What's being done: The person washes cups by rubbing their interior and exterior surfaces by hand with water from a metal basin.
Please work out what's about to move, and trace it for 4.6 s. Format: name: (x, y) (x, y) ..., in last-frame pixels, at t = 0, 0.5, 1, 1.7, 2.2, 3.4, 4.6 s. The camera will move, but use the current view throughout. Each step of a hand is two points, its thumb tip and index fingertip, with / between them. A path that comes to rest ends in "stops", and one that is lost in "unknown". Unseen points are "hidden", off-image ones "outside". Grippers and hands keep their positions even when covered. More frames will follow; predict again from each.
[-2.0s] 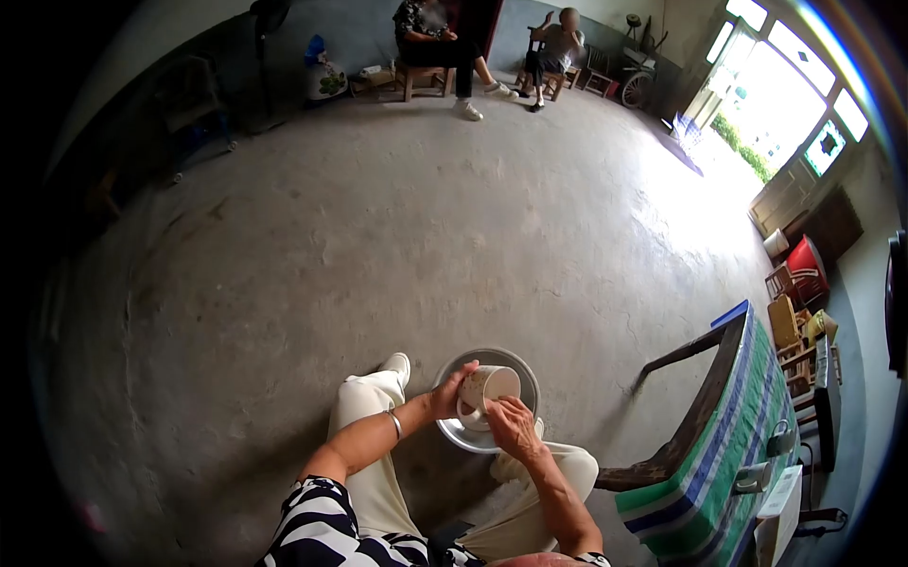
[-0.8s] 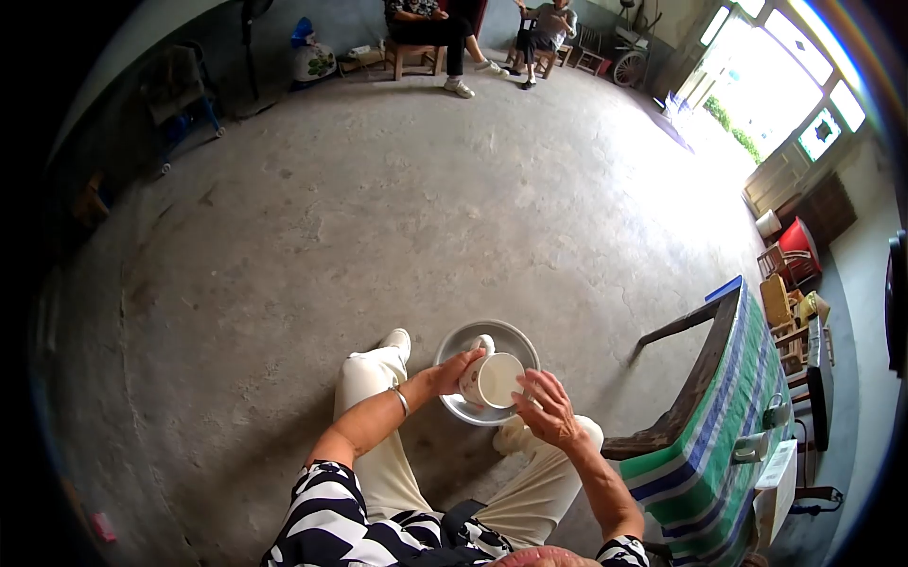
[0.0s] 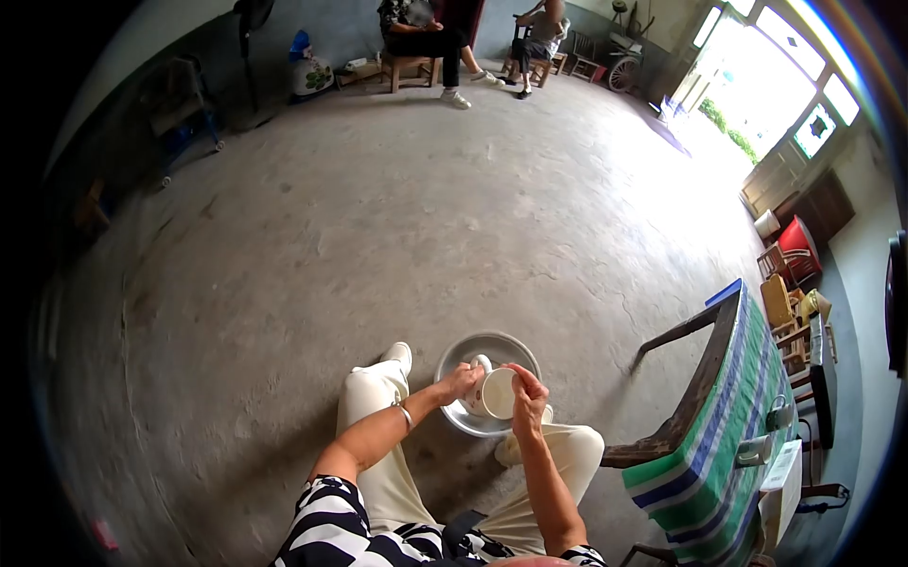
right hand: (516, 374)/(510, 366) (533, 374)/(509, 362) (527, 381)/(510, 367) (534, 377)/(519, 364) (542, 379)/(521, 378) (505, 386)/(529, 366) (507, 418)/(514, 379)

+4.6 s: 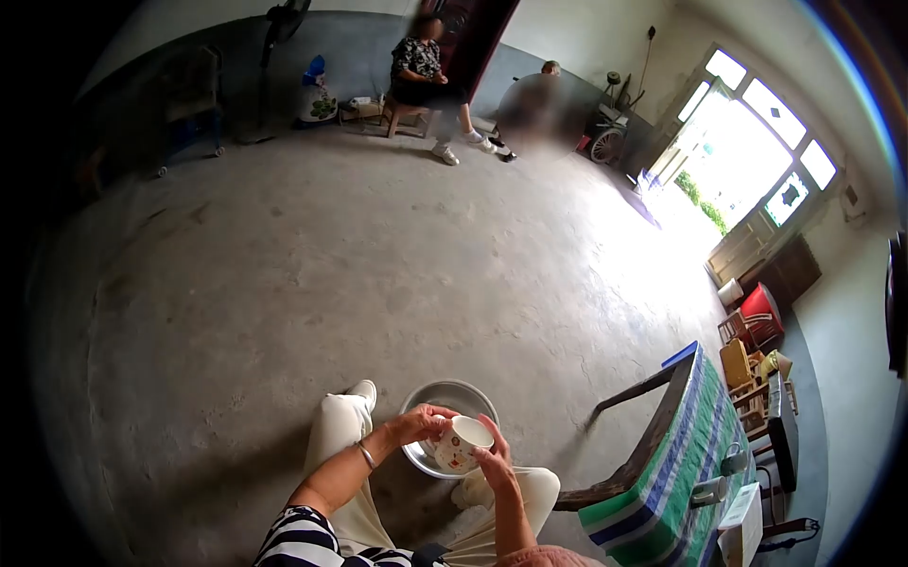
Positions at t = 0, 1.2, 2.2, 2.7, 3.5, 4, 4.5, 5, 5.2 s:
large white patterned mug: (463, 444) (522, 459) hidden hidden (572, 540) (548, 526) (520, 485) (491, 438) (485, 423)
left hand: (451, 421)/(462, 419) (508, 445)/(516, 453) unknown
right hand: (474, 450)/(480, 418) (512, 472)/(563, 454) (526, 498)/(572, 479) (533, 533)/(577, 512) (540, 542)/(591, 535) (528, 545)/(577, 524) (507, 505)/(546, 467) (484, 443)/(501, 412) (478, 429)/(491, 402)

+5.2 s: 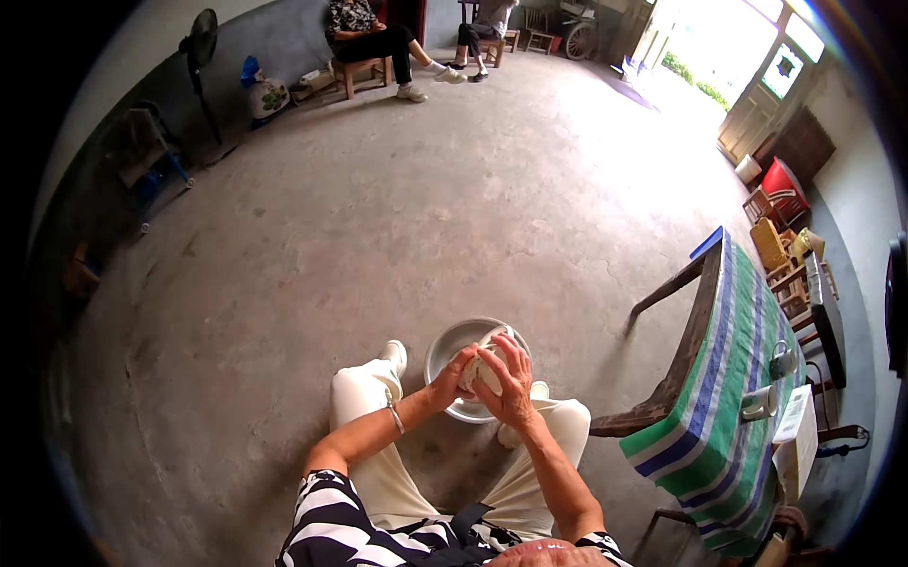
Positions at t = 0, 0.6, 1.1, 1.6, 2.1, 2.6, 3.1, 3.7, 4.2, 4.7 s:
large white patterned mug: (488, 370) (464, 342) (473, 357) (472, 363) (471, 358) (477, 372) (476, 363) (465, 338) (474, 358) (470, 362)
left hand: (472, 349)/(490, 353) (454, 337)/(457, 337) (459, 339)/(475, 338) (455, 334)/(475, 345) (455, 329)/(474, 339) (471, 343)/(483, 352) (465, 338)/(475, 343) (447, 315)/(453, 314) (460, 346)/(461, 339) (449, 340)/(467, 346)
right hand: (478, 380)/(483, 349) (473, 330)/(479, 310) (471, 361)/(479, 329) (472, 387)/(473, 342) (481, 389)/(486, 332) (493, 350)/(480, 347) (495, 344)/(490, 340) (479, 361)/(470, 372) (475, 356)/(477, 343) (469, 389)/(464, 368)

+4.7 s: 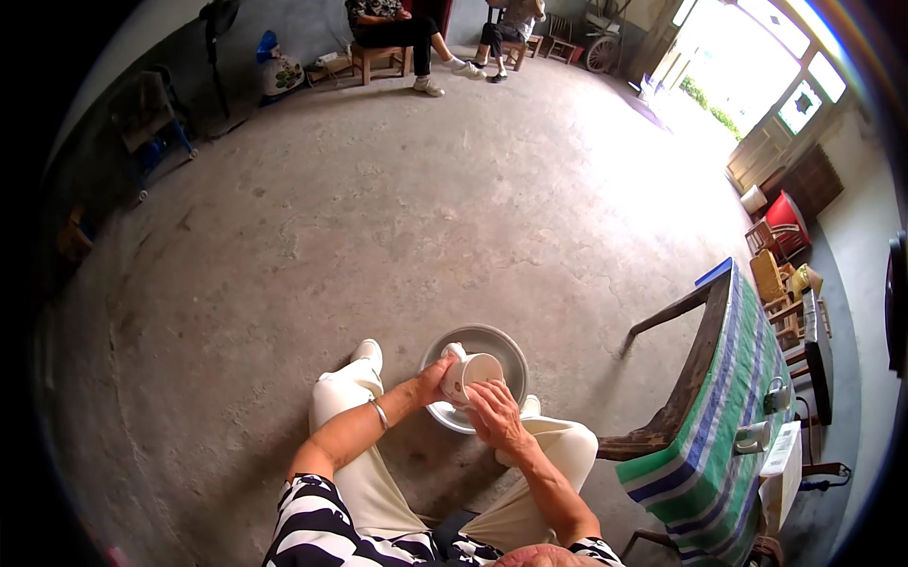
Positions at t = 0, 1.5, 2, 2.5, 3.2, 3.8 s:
large white patterned mug: (474, 377) (506, 452) (506, 453) (502, 454) (497, 454) (485, 456)
left hand: (452, 350)/(470, 358) (473, 401)/(473, 368) (481, 406)/(483, 374) (470, 408)/(474, 375) outside unknown
right hand: (473, 407)/(470, 385) (524, 450)/(519, 437) (526, 448)/(521, 435) (523, 452)/(519, 437) (517, 451)/(512, 436) (507, 451)/(501, 438)

